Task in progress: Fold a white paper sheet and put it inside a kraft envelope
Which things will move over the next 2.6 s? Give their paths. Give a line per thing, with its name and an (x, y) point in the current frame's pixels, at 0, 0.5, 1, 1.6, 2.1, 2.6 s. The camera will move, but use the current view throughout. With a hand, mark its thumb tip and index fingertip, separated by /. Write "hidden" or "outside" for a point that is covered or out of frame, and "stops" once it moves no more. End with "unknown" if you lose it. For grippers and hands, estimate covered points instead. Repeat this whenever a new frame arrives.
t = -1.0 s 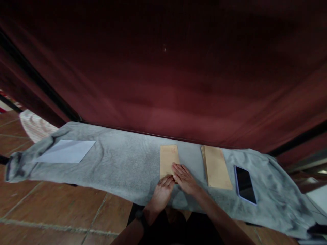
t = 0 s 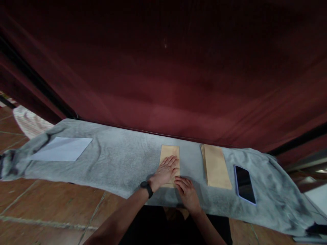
left hand: (176, 169)/(178, 161) (179, 160)/(180, 152) (174, 189)/(176, 178) (166, 198)/(167, 182) (161, 185)/(161, 175) (174, 178)/(169, 166)
right hand: (177, 186)/(173, 184) (177, 186)/(173, 184) (178, 185)/(174, 183) (172, 199)/(171, 185) (177, 196)/(176, 184) (178, 184)/(176, 175)

